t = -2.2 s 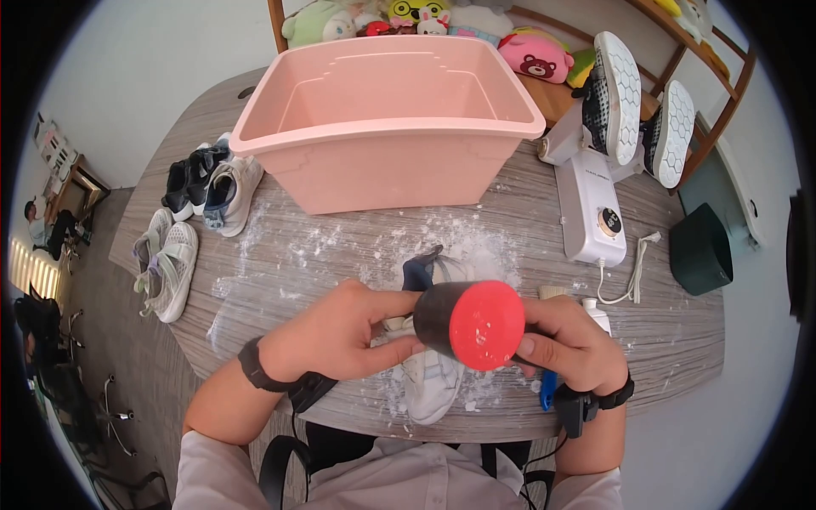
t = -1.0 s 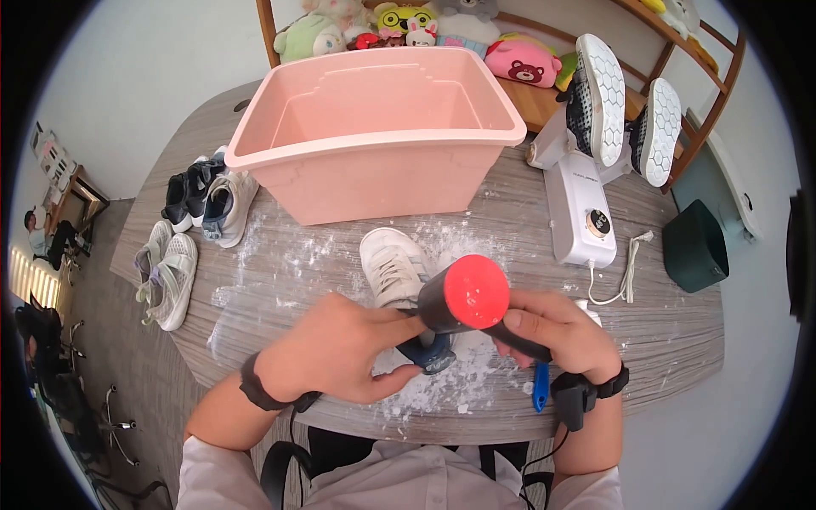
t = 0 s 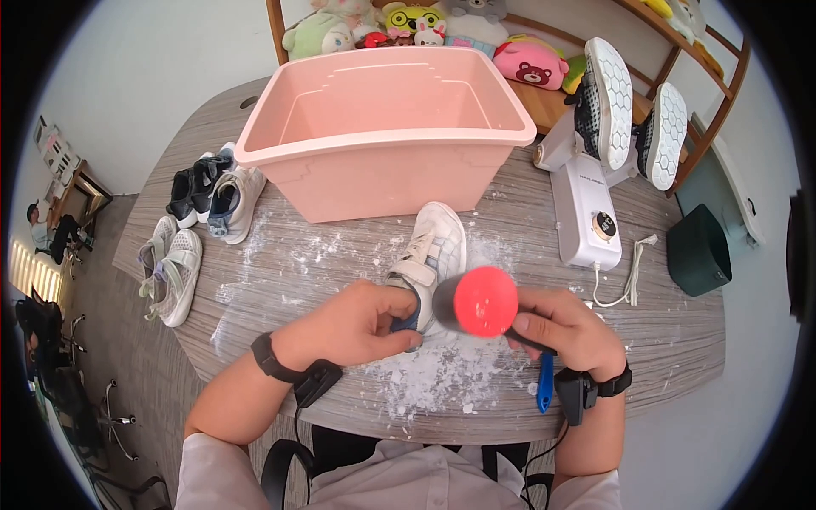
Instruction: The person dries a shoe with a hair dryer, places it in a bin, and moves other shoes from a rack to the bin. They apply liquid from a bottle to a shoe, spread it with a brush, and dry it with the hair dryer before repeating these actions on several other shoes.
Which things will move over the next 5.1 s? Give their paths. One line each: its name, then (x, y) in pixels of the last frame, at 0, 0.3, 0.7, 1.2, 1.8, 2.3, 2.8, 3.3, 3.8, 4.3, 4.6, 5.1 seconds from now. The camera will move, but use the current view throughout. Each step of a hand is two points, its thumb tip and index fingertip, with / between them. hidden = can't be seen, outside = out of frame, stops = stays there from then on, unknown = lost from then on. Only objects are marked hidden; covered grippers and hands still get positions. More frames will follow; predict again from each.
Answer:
black and red hair dryer: (482, 306) (481, 291) (486, 288) (479, 324) (514, 245) (517, 250) (579, 258) (643, 340) (629, 337) stops
white sneaker with blue stripes: (427, 265) (427, 265) (429, 266) (427, 266) (429, 283) (434, 292) (438, 293) (434, 291) (334, 317) (253, 263) (269, 226) (275, 219)
left hand: (414, 343)/(394, 329) (413, 343)/(393, 330) (412, 340)/(389, 328) (407, 340)/(387, 328) (398, 345)/(366, 328) (399, 338)/(387, 324) (405, 343)/(393, 327) (409, 348)/(394, 328) (310, 380)/(292, 359) (253, 305)/(231, 286) (273, 259)/(252, 242) (219, 231)/(214, 207)
right hand: (510, 321)/(497, 324) (511, 306)/(495, 314) (514, 304)/(498, 311) (509, 329)/(493, 333) (536, 262)/(513, 268) (540, 265)/(521, 277) (595, 291)/(581, 273) (641, 367)/(648, 356) (625, 367)/(636, 354) (621, 372)/(631, 358) (622, 372)/(633, 357) (630, 383)/(642, 365)

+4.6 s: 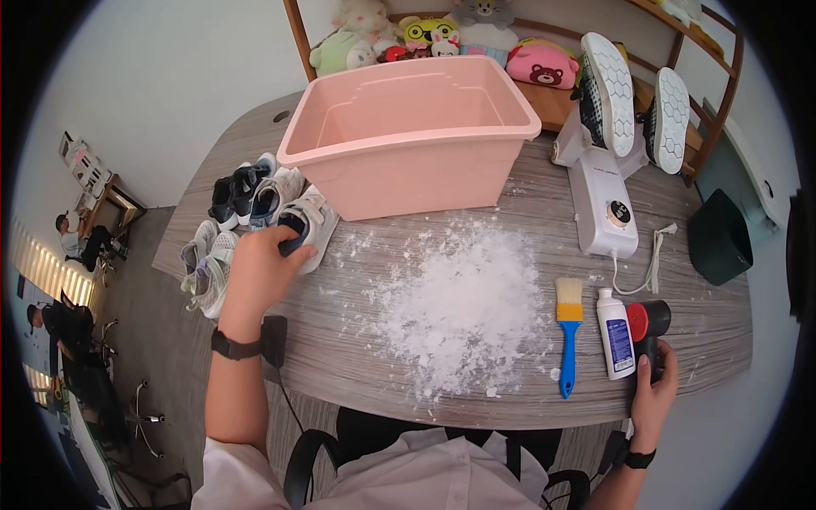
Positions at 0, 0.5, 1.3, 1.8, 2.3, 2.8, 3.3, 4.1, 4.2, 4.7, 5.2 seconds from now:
white sneaker with blue stripes: (275, 196) (275, 205) (298, 343) (451, 274) (473, 253) (475, 252) (475, 255) (470, 262) (467, 264) (465, 277) (467, 280)
blue and yellow paintbrush: (569, 330) (569, 330) (565, 327) (569, 280) (532, 295) (541, 290) (527, 302) (545, 280) (556, 266) stops
left hand: (311, 252)/(292, 237) (260, 230)/(256, 209) (278, 402)/(260, 384) (409, 321)/(391, 300) (444, 316)/(428, 296) (440, 331)/(436, 298) (442, 327)/(440, 299) (440, 319)/(421, 301) (437, 315)/(418, 299) (430, 315)/(421, 299) (424, 316)/(430, 302)
right hand: (644, 359)/(655, 344) (651, 368)/(663, 350) (573, 345)/(563, 332) (555, 295)/(562, 285) (545, 271)/(529, 279) (545, 268)/(531, 283) (533, 270)/(527, 290) (565, 241)/(553, 267) (566, 242)/(554, 267) (575, 230)/(557, 259) (575, 228)/(560, 258)

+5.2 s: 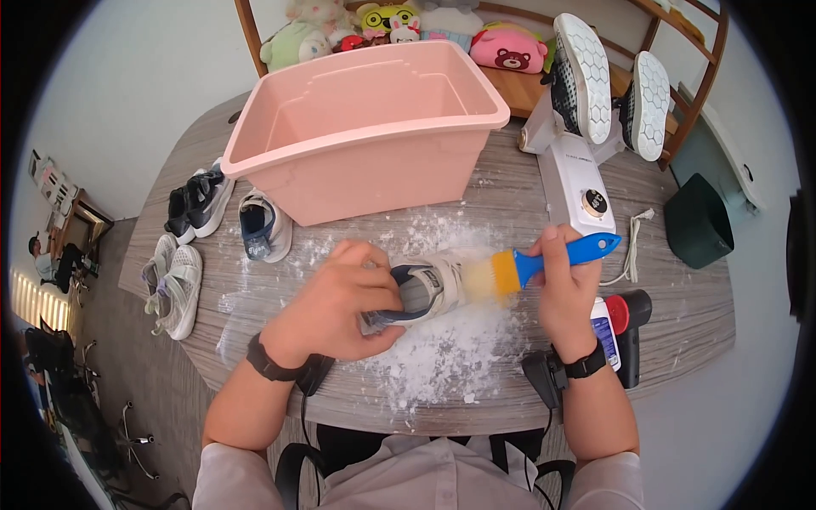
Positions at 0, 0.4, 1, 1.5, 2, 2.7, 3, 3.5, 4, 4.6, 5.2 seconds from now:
blue and yellow paintbrush: (533, 265) (536, 264) (542, 260) (490, 297) (516, 280) (537, 266) (488, 312) (470, 334) (493, 307) (515, 280) (521, 281)
left hand: (390, 329)/(395, 314) (394, 323)/(380, 309) (394, 327)/(371, 312) (389, 333)/(375, 315) (387, 329)/(370, 313) (384, 327)/(366, 312) (383, 323)/(378, 312) (389, 334)/(381, 326) stops
right hand: (550, 226)/(535, 258) (550, 232)/(532, 261) (556, 230)/(536, 256) (490, 272)/(482, 291) (530, 244)/(516, 270) (557, 238)/(536, 261) (486, 290)/(478, 307) (468, 304)/(464, 322) (489, 270)/(486, 299) (528, 239)/(515, 271) (523, 243)/(510, 275)

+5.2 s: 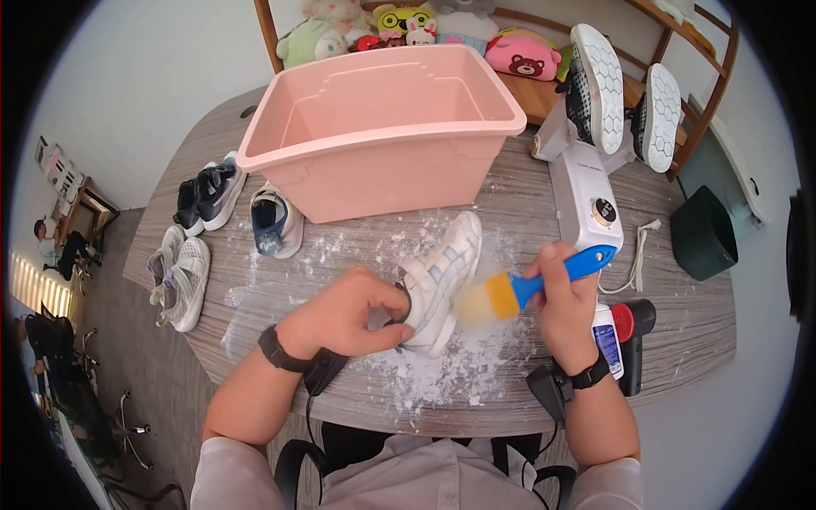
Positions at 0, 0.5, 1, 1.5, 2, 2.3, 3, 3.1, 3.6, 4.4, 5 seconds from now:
blue and yellow paintbrush: (532, 286) (532, 287) (521, 292) (529, 287) (557, 264) (566, 264) (564, 263) (552, 276) (554, 265) (549, 275) (558, 266)
left hand: (405, 334)/(390, 325) (403, 334)/(391, 325) (409, 335)/(395, 329) (410, 338)/(394, 330) (402, 334)/(394, 321) (385, 320)/(399, 302) (376, 306)/(397, 298) (375, 305)/(397, 299) (392, 314)/(393, 305) (397, 301)/(404, 286) (391, 299)/(403, 288)
right hand: (535, 249)/(521, 280) (549, 245)/(532, 278) (519, 258)/(508, 291) (535, 242)/(527, 275) (574, 227)/(557, 260) (584, 228)/(567, 261) (569, 231)/(558, 263) (560, 235)/(552, 267) (556, 236)/(549, 263) (562, 232)/(550, 265) (567, 227)/(555, 262)

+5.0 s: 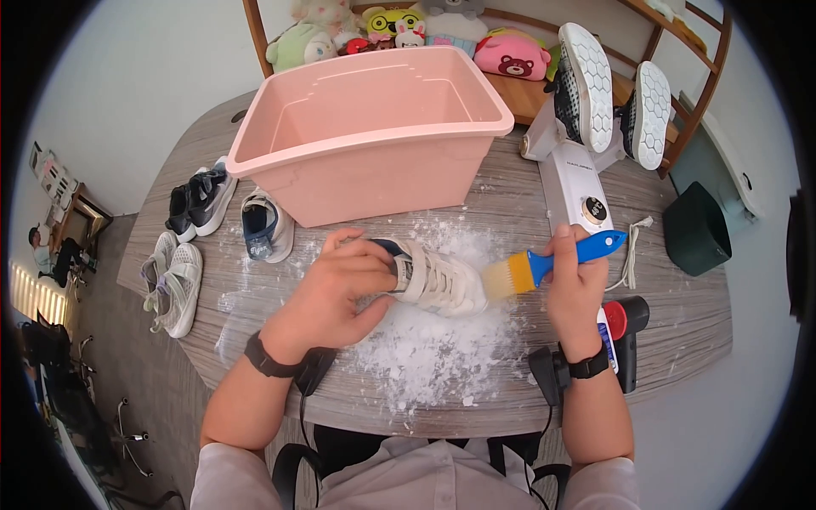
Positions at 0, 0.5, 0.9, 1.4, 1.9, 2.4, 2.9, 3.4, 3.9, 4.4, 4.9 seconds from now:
white sneaker with blue stripes: (430, 278) (427, 277) (424, 283) (426, 295) (424, 299) (424, 300) (413, 303) (411, 307) (410, 311) stops
blue and yellow paintbrush: (548, 265) (514, 292) (516, 292) (540, 278) (526, 278) (526, 278) (515, 303) (504, 301) (509, 293) (497, 306) (512, 283)
left hand: (381, 301)/(393, 291) (375, 294)/(391, 284) (381, 309)/(392, 290) (395, 315)/(391, 293) (391, 315)/(391, 295) (387, 315)/(392, 296) (375, 318)/(382, 295) (383, 311)/(388, 292) stops
right hand: (556, 227)/(545, 262) (521, 248)/(513, 283) (520, 246)/(518, 281) (541, 236)/(531, 269) (532, 235)/(524, 273) (536, 234)/(526, 271) (510, 260)/(509, 294) (502, 265)/(497, 293) (509, 257)/(500, 288) (500, 263)/(491, 298) (522, 243)/(509, 275)

